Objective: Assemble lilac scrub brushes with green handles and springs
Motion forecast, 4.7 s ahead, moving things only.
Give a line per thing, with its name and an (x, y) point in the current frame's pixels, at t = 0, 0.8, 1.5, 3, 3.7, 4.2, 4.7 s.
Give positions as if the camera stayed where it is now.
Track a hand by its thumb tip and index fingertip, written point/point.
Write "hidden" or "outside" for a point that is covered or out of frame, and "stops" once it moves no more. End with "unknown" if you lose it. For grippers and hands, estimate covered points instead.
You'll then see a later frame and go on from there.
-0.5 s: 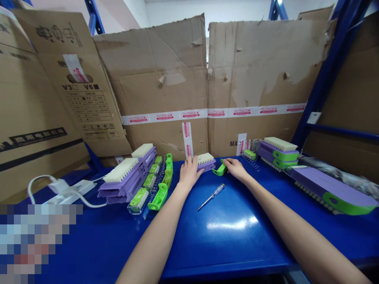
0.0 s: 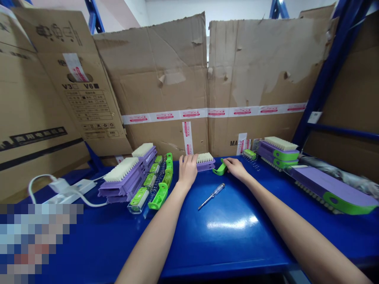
lilac scrub brush with white bristles: (204, 162) (204, 162) (204, 162) (213, 164) (210, 166) stops
left hand: (195, 162)/(198, 156) (200, 161)/(196, 156) (200, 169)/(199, 160) (212, 175)/(209, 160) (214, 175)/(210, 155) (212, 175)/(208, 158) (210, 174)/(209, 158)
right hand: (223, 160)/(221, 164) (223, 160)/(221, 164) (223, 160)/(221, 164) (224, 156)/(221, 154) (215, 157)/(213, 154) stops

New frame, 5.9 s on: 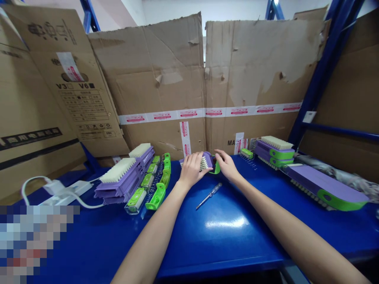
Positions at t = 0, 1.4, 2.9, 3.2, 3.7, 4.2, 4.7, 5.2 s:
lilac scrub brush with white bristles: (205, 162) (206, 165) (209, 164) (208, 170) (210, 171) (207, 167) (207, 166) (212, 170)
green curved handle piece: (217, 168) (216, 161) (221, 158) hidden hidden hidden (216, 172) hidden
left hand: (210, 168)/(205, 153) (209, 171)/(207, 154) (211, 171)/(207, 155) (210, 175)/(211, 161) (211, 176)/(215, 160) (210, 176)/(206, 156) (205, 174)/(199, 155) (221, 178)/(212, 163)
right hand: (216, 154)/(213, 150) (214, 155)/(212, 149) (216, 154)/(215, 149) (212, 156)/(211, 149) (215, 156)/(215, 147) (214, 156)/(211, 154) (221, 155)/(218, 157) (235, 154)/(235, 151)

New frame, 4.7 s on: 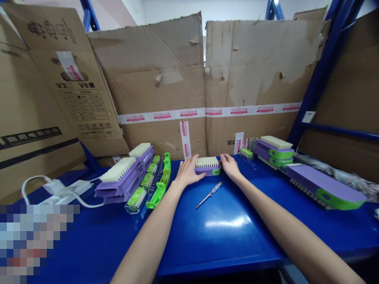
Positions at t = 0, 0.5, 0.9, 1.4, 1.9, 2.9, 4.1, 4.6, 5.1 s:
lilac scrub brush with white bristles: (207, 166) (212, 170) (203, 162) (195, 158) (189, 159) stops
green curved handle piece: (216, 172) hidden hidden hidden hidden hidden (200, 159) (200, 159) hidden
metal coil spring: (252, 164) hidden hidden hidden (217, 170) (211, 176) (210, 178) (212, 169) (215, 158)
small flat green plate: (246, 151) (246, 151) (246, 151) (246, 151) (246, 151) (235, 164) (217, 171) (214, 173) (213, 176)
left hand: (205, 174)/(199, 155) (221, 178)/(212, 163) (209, 170)/(206, 161) (199, 165)/(195, 157) (210, 170)/(210, 161) (207, 174)/(210, 169) (207, 172)/(207, 169) (208, 173)/(208, 169) (211, 159)/(211, 161)
right hand: (221, 155)/(218, 157) (235, 154)/(235, 151) (241, 159)/(244, 157) (238, 162)/(237, 157) (230, 156)/(229, 152) (235, 156)/(237, 156) (217, 167)/(214, 164) (213, 165)/(211, 165) (210, 154)/(211, 159)

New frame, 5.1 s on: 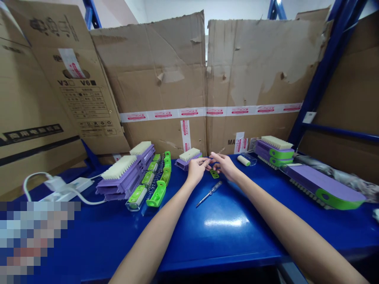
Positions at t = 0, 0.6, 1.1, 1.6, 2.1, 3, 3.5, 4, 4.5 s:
metal coil spring: (216, 157) (221, 158) (219, 159) (221, 158) (223, 157) (218, 165) (218, 163) (219, 159) (220, 159)
left hand: (212, 158)/(212, 160) (209, 163)/(206, 162) (208, 163)/(204, 165) (211, 164)/(207, 166) (211, 162)/(208, 166) (216, 165)/(210, 164) (214, 165)/(210, 165) (211, 161)/(211, 161) (212, 162)/(210, 162)
right hand: (211, 153)/(211, 158) (217, 155)/(218, 156) (207, 163)/(206, 160) (211, 163)/(211, 162) stops

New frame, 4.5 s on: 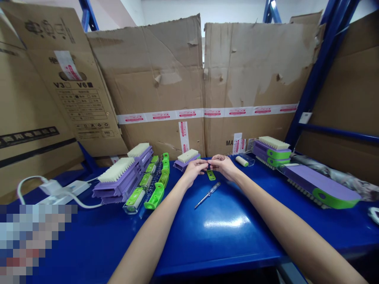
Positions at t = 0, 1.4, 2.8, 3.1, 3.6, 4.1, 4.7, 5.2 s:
small flat green plate: (211, 175) (210, 173) (204, 164) (204, 164) (204, 162) (205, 164) (204, 164) (206, 169)
left hand: (210, 164)/(208, 163) (214, 180)/(212, 167) (207, 169)/(204, 156) (207, 173)/(205, 158) (206, 172)/(207, 156) (206, 171)/(208, 157) (205, 171)/(208, 157) (207, 171)/(208, 160)
right hand: (208, 162)/(213, 160) (211, 161)/(217, 159) (208, 168)/(209, 165) (208, 167)/(209, 165) (208, 166)/(208, 163) (207, 166)/(208, 164) (207, 166)/(209, 168) (206, 170)/(204, 166)

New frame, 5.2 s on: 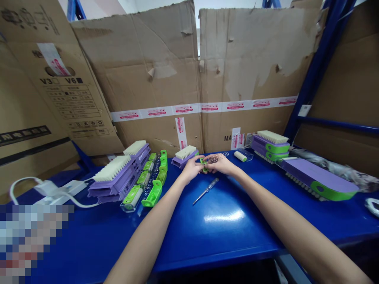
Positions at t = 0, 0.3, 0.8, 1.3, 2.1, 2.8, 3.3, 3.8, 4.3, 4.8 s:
metal coil spring: (214, 159) (215, 160) (213, 158) (212, 161) (209, 166) (211, 165) (207, 164) (206, 165) (207, 164) (211, 171)
small flat green plate: (204, 166) (204, 167) (204, 167) (204, 167) (204, 170) (204, 171) (204, 171) (204, 171) (205, 172) (206, 174)
left hand: (206, 167)/(206, 156) (206, 168)/(207, 158) (204, 168)/(209, 160) (204, 168)/(208, 160) (208, 169)/(211, 165) (207, 172)/(211, 169) (206, 170)/(209, 165) (209, 169)/(209, 168) (210, 170)/(210, 166) (205, 173)/(210, 165)
right hand: (204, 166)/(202, 162) (205, 167)/(203, 163) (205, 169)/(202, 163) (204, 167)/(203, 164) (206, 168)/(205, 165) (203, 171)/(206, 166) (203, 169)/(202, 165) (209, 169)/(201, 161) (206, 172)/(202, 168) (206, 170)/(206, 168)

